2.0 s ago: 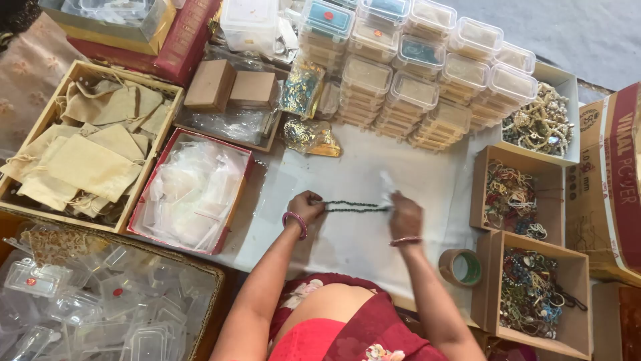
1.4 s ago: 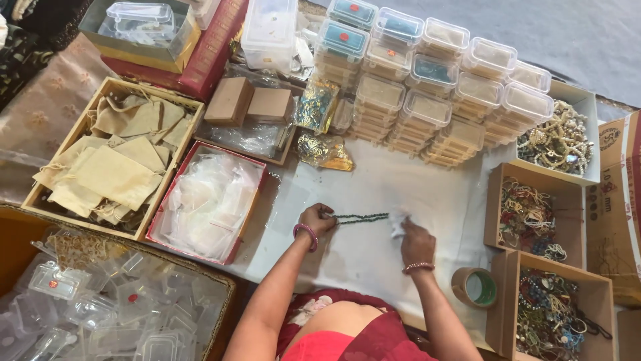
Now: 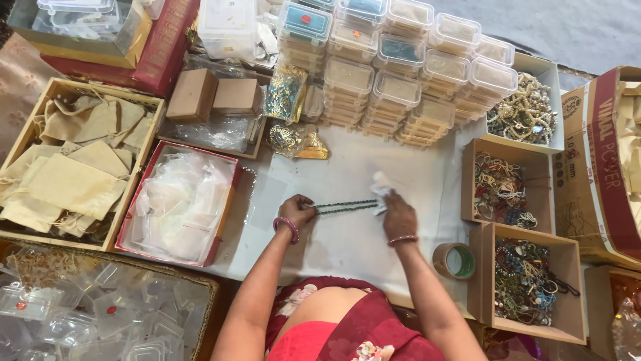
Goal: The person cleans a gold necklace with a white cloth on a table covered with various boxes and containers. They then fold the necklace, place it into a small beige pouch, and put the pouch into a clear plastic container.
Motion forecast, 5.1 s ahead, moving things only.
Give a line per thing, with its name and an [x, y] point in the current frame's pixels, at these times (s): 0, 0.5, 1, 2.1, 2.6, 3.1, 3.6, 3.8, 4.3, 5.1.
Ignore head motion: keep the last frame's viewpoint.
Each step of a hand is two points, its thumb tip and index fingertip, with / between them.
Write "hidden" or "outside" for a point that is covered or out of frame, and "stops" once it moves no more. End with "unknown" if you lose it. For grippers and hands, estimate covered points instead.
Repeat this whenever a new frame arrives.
white cloth: [381, 191] [328, 210] [369, 195] [362, 185] [375, 182] [427, 192] [425, 214] stops
dark green bead necklace: [345, 207] [353, 204] [347, 205] [336, 197] [341, 197] [354, 198] [345, 200] [337, 201] [329, 203] [424, 190]
left hand: [315, 210]/[311, 204] [311, 207]/[307, 203] [328, 205]/[323, 200] [321, 226]/[316, 197] [324, 224]/[318, 195] [324, 225]/[317, 198] [319, 222]/[311, 209] [321, 224]/[312, 198] [314, 224]/[315, 201] [307, 217]/[310, 210]
right hand: [392, 208]/[385, 195] [347, 223]/[332, 212] [381, 210]/[375, 200] [376, 202]/[367, 190] [378, 196]/[378, 180] [412, 210]/[419, 195] [387, 205]/[381, 190] [375, 206]/[368, 191] [347, 209]/[340, 193] [369, 197]/[378, 199]

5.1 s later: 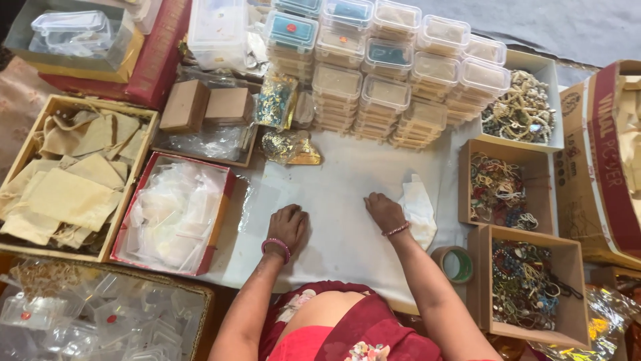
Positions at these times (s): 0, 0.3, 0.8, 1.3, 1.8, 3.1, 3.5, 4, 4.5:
dark green bead necklace: [420, 190] [452, 184] hidden hidden hidden hidden hidden hidden hidden
gold chain with small dark bead: hidden hidden hidden hidden hidden hidden hidden [524, 190] [550, 168]
left hand: [303, 222]/[305, 214] [303, 222]/[305, 216] [309, 223]/[309, 216] [309, 223]/[308, 213] [310, 223]/[309, 215] [315, 224]/[316, 215] [314, 223]/[313, 214] [316, 224]/[315, 214] [322, 220]/[320, 211]
right hand: [365, 200]/[374, 201] [472, 169]/[470, 180] [420, 185]/[417, 176] [364, 177]/[359, 160] [383, 222]/[377, 208] [492, 209]/[487, 185] [507, 190]/[508, 183] [534, 182]/[537, 184] [587, 140]/[584, 141]

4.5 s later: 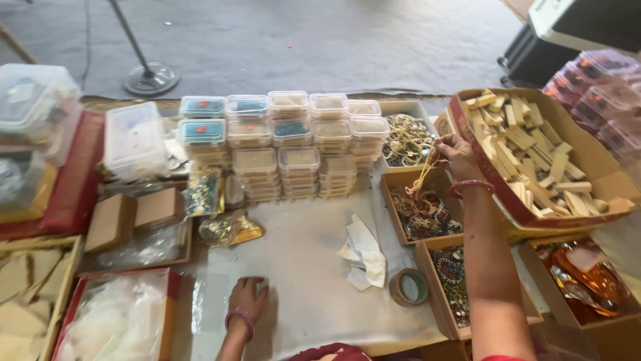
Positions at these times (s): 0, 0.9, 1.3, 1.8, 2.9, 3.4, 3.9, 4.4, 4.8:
gold chain with small dark bead: [426, 170] [240, 245] [260, 252] [250, 284] [287, 266] [286, 270] stops
left hand: [265, 287]/[261, 279] [238, 254]/[241, 250] [233, 267]/[234, 254] [209, 298]/[210, 293] [206, 296]/[199, 291] [208, 294]/[202, 295] [209, 290]/[205, 287] [213, 288]/[211, 287] [237, 275]/[235, 274]
right hand: [438, 141]/[437, 143] [230, 241]/[226, 233] [262, 278]/[257, 271] [320, 248]/[321, 244] [347, 241]/[347, 240] [338, 247]/[337, 241] [420, 214]/[422, 206] [422, 206]/[427, 204] [427, 181]/[427, 179]

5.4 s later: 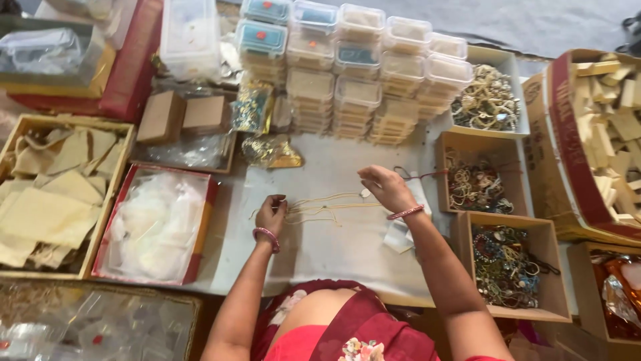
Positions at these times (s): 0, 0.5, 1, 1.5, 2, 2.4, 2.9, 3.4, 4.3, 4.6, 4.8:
white cloth: [406, 221] [406, 221] [406, 221] [406, 221] [406, 221] [406, 221] [406, 221] [420, 216] [381, 186] [354, 174] [278, 199]
gold chain with white pendant: [327, 199] [329, 200] [326, 202] [332, 205] [328, 200] [329, 204] [329, 204] [329, 204] [334, 206] stops
left hand: [285, 201]/[283, 198] [325, 226]/[329, 213] [276, 213]/[275, 209] [260, 219]/[243, 207] [252, 223]/[250, 216] [272, 223]/[263, 206] [263, 219]/[257, 212] [258, 222]/[255, 219] [260, 218]/[257, 217] stops
right hand: [362, 182]/[361, 174] [328, 231]/[329, 225] [370, 195]/[370, 194] [393, 208]/[397, 200] [376, 205]/[380, 194] [398, 207]/[402, 200] [343, 206]/[349, 186] [401, 219]/[406, 200] [367, 208]/[368, 190] [363, 201]/[353, 183] [290, 227]/[276, 212]

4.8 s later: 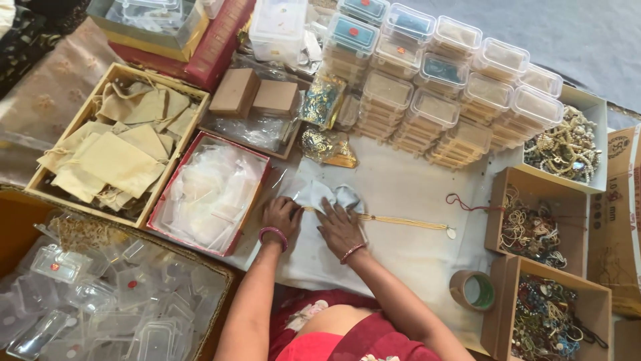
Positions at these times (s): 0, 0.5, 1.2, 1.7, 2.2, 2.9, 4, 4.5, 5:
white cloth: [327, 198] [449, 217] [396, 212] [327, 203] [446, 207] [487, 198] [432, 201] [367, 206] [441, 216]
dark red cord necklace: [466, 207] [466, 207] [466, 207] [466, 207] [466, 207] [493, 195] [494, 209] stops
right hand: [327, 226]/[317, 208] [440, 227]/[439, 213] [405, 233]/[395, 216] [343, 233]/[333, 219] [434, 229]/[431, 209] [481, 203]/[478, 192] [406, 235]/[410, 216] [346, 231]/[347, 211] [439, 222]/[436, 207]

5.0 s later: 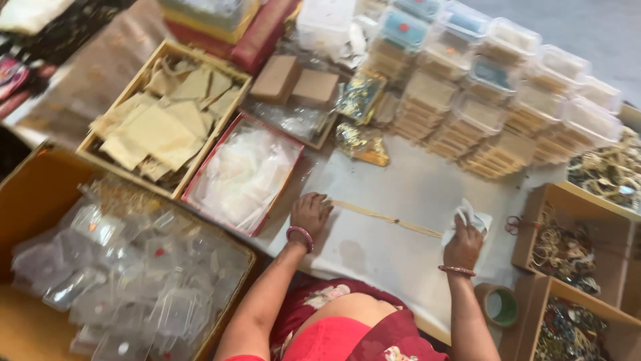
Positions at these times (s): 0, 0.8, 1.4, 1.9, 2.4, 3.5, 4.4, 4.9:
white cloth: [468, 223] [389, 201] [384, 194] [476, 214] [458, 220] [420, 210] [389, 199] [430, 204]
gold chain with small dark bead: [396, 222] [410, 223] [404, 219] [397, 216] [398, 217] [397, 222] [403, 215] [399, 219]
gold chain with white pendant: [400, 223] [412, 224] [413, 212] [401, 216] [403, 217] [401, 223] [407, 215] [403, 220]
left hand: [330, 209]/[322, 198] [347, 231]/[336, 196] [343, 230]/[335, 195] [345, 228]/[337, 195] stops
right hand: [458, 230]/[457, 214] [382, 232]/[378, 215] [377, 226]/[373, 206] [463, 233]/[461, 212] [447, 246]/[443, 222] [411, 236]/[404, 218] [387, 230]/[379, 210] [417, 229]/[420, 208]

